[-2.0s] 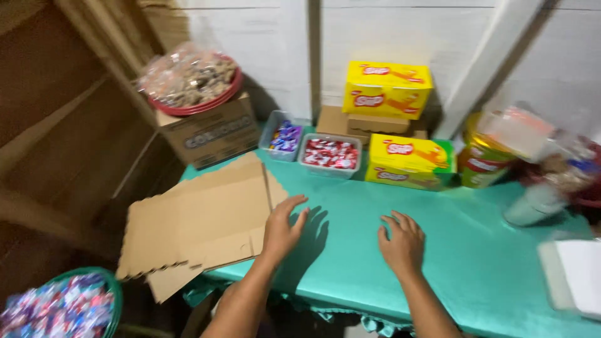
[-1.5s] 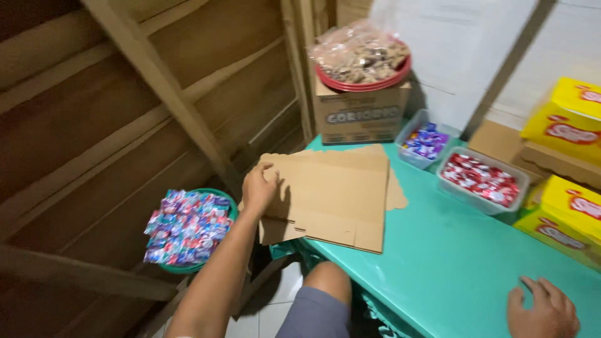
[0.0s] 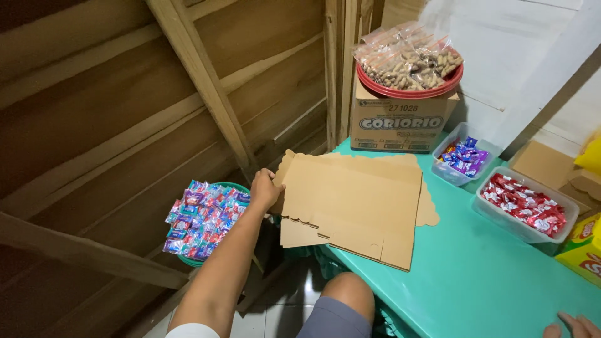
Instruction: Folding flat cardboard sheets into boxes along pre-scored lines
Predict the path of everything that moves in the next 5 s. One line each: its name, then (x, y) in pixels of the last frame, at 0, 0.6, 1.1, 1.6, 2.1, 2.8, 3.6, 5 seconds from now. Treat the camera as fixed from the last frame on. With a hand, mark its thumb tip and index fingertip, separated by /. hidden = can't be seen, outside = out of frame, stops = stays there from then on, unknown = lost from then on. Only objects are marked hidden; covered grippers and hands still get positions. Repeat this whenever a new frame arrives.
scalloped brown cardboard box blank: (349, 205) (346, 202) (345, 205) (345, 200) (343, 200) (346, 189) (359, 187) (524, 335)
left hand: (285, 187)/(273, 178) (276, 174)/(272, 171) (301, 202)/(296, 201) (311, 208)/(302, 205) (309, 208)/(300, 204) (313, 193)/(306, 193) (349, 209)/(332, 203) outside

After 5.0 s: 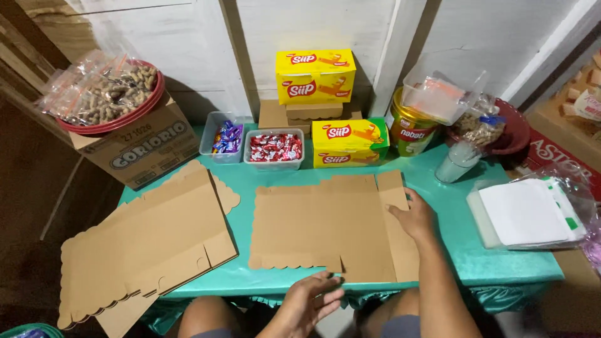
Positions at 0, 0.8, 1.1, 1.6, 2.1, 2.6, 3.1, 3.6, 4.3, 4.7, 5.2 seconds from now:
scalloped brown cardboard box blank: (333, 226) (336, 228) (334, 225) (329, 226) (334, 229) (332, 226) (336, 239) (341, 223) (335, 227) stops
left hand: (328, 277)/(331, 269) (307, 219)/(307, 205) (294, 219)/(283, 200) (278, 217)/(259, 200) (261, 217)/(256, 213) (267, 207)/(253, 201) (260, 211)/(260, 213) (248, 202)/(261, 208) (264, 231)/(254, 220) (261, 235)/(250, 220) (307, 230)/(306, 211)
right hand: (387, 206)/(402, 189) (312, 227)/(312, 208) (339, 224)/(350, 201) (383, 209)/(391, 198) (407, 213)/(410, 212) (395, 206)/(405, 199) (400, 206)/(412, 200) (424, 208)/(430, 202) (413, 226)/(414, 215) (409, 222)/(415, 212) (326, 226)/(322, 207)

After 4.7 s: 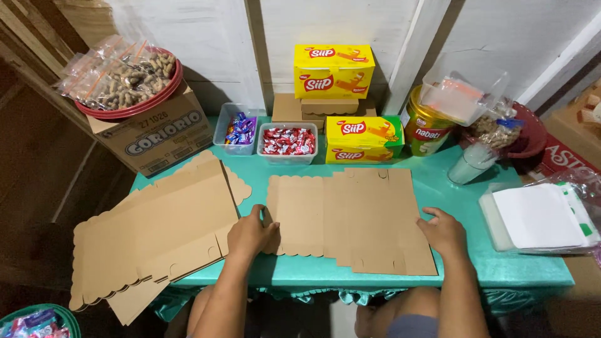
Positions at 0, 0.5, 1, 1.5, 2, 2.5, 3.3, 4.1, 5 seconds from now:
left hand: (273, 225)/(262, 210) (318, 223)/(318, 204) (310, 220)/(296, 200) (284, 214)/(286, 196) (268, 185)/(265, 174) (267, 180)/(268, 177) (271, 189)/(269, 185) (269, 192)/(269, 185) (273, 184)/(275, 181)
right hand: (419, 221)/(425, 211) (337, 220)/(334, 201) (361, 213)/(357, 198) (368, 205)/(367, 196) (280, 187)/(280, 177) (278, 181)/(275, 176) (277, 189)/(278, 189) (281, 188)/(279, 187) (324, 184)/(324, 178)

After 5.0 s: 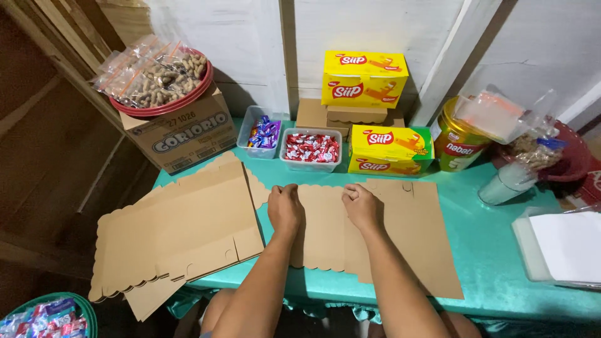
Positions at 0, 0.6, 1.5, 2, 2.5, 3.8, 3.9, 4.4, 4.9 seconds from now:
left hand: (293, 193)/(295, 189) (297, 194)/(300, 185) (306, 201)/(306, 199) (300, 203)/(304, 194) (294, 200)/(297, 189) (305, 198)/(303, 193) (304, 198)/(299, 190) (310, 199)/(311, 195) (309, 199)/(311, 193)
right hand: (345, 196)/(346, 190) (346, 196)/(343, 186) (339, 200)/(343, 202) (336, 201)/(338, 206) (303, 202)/(306, 203) (343, 209)/(342, 202) (343, 209)/(342, 200) stops

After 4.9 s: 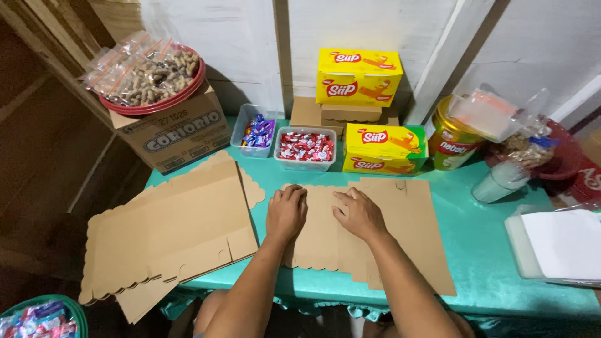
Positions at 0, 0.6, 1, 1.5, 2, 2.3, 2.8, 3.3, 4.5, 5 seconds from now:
left hand: (304, 200)/(306, 194) (304, 201)/(306, 194) (342, 199)/(338, 187) (343, 201)/(339, 184) (341, 202)/(340, 189) (343, 201)/(345, 204) (343, 209)/(344, 198) (340, 209)/(339, 189) (342, 204)/(343, 198) (343, 208)/(346, 196)
right hand: (338, 210)/(335, 197) (372, 200)/(368, 192) (374, 196)/(370, 185) (374, 196)/(367, 182) (370, 203)/(371, 186) (371, 203)/(366, 202) (366, 207)/(367, 207) (341, 203)/(339, 201) (365, 210)/(361, 200) (371, 210)/(364, 198)

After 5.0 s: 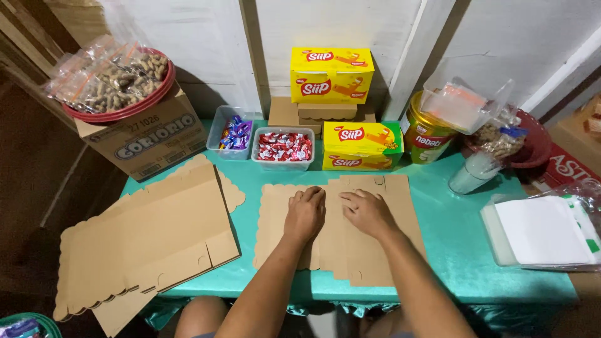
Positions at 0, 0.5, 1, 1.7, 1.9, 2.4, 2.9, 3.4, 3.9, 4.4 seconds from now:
left hand: (321, 204)/(324, 193) (321, 204)/(323, 193) (345, 195)/(341, 183) (348, 202)/(346, 183) (346, 202)/(340, 177) (344, 191)/(343, 183) (343, 196)/(346, 198) (357, 210)/(356, 198) (354, 212)/(349, 179) (344, 208)/(346, 179)
right hand: (348, 205)/(341, 193) (383, 195)/(384, 185) (381, 195)/(383, 185) (385, 193)/(381, 181) (388, 193)/(382, 181) (392, 191)/(391, 183) (393, 199)/(387, 194) (393, 209)/(390, 205) (373, 206)/(371, 206) (347, 205)/(344, 203)

